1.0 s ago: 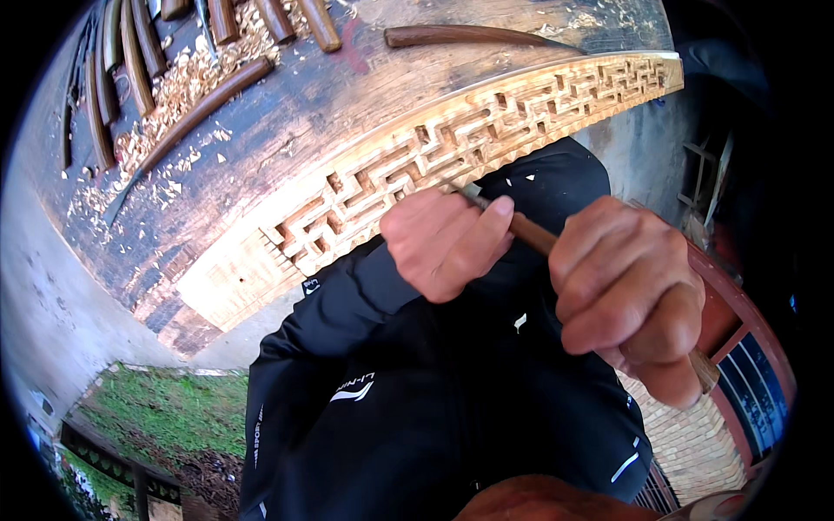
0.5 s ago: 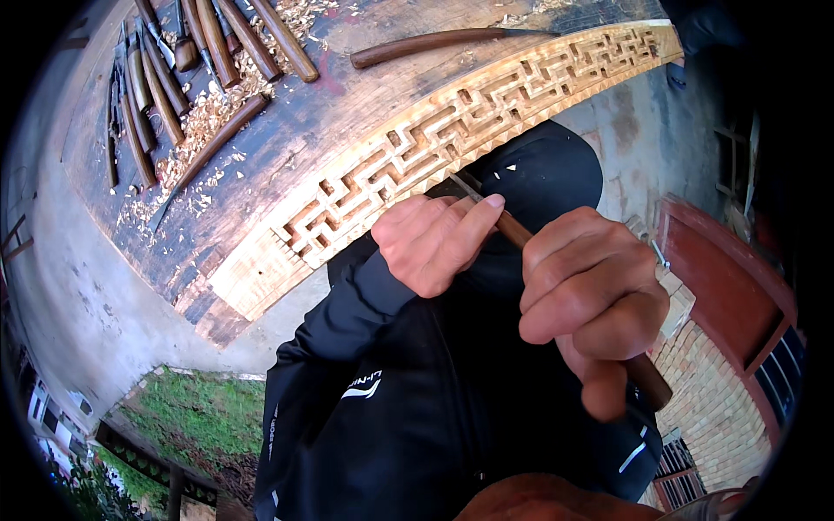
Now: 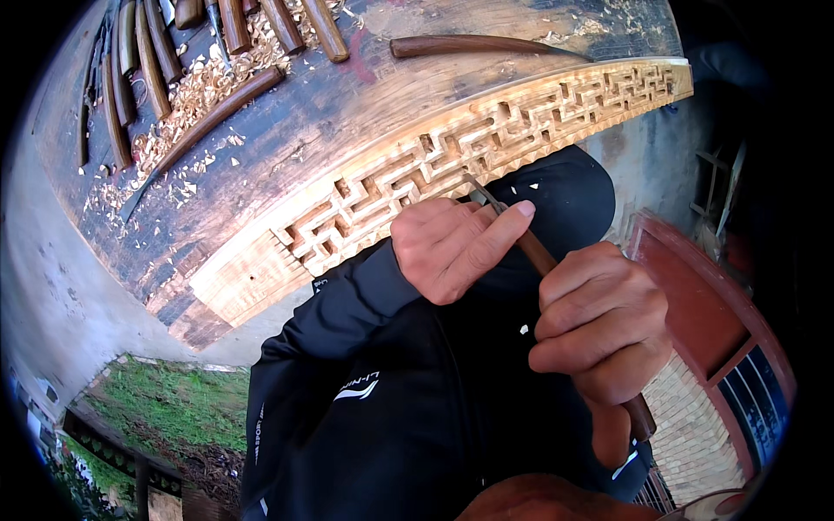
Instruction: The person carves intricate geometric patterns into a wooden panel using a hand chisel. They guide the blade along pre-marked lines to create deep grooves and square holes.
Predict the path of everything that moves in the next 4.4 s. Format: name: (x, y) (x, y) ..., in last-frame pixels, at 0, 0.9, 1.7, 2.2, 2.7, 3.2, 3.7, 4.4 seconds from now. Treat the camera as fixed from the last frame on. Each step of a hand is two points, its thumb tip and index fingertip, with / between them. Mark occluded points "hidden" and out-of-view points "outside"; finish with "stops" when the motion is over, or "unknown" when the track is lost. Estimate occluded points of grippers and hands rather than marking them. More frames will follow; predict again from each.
wood-handled carving chisel: (542, 259) (537, 233) (541, 242) (541, 240) (532, 230) (544, 270) (618, 277) (600, 270)
long carved wooden panel: (446, 162) (446, 162) (446, 162) (446, 162) (446, 162) (446, 162) (446, 162) (466, 134)
left hand: (487, 222)/(522, 203) (490, 209)/(521, 181) (501, 210)/(527, 189) (500, 214)/(524, 187) (492, 207)/(517, 181) (476, 268)/(505, 251) (434, 216)/(456, 204) (373, 217)/(319, 137)
right hand: (601, 476)/(585, 362) (645, 474)/(601, 350) (630, 478)/(597, 355) (644, 473)/(605, 352) (651, 463)/(596, 343) (609, 479)/(590, 374) (720, 356)/(663, 338) (704, 346)/(638, 321)

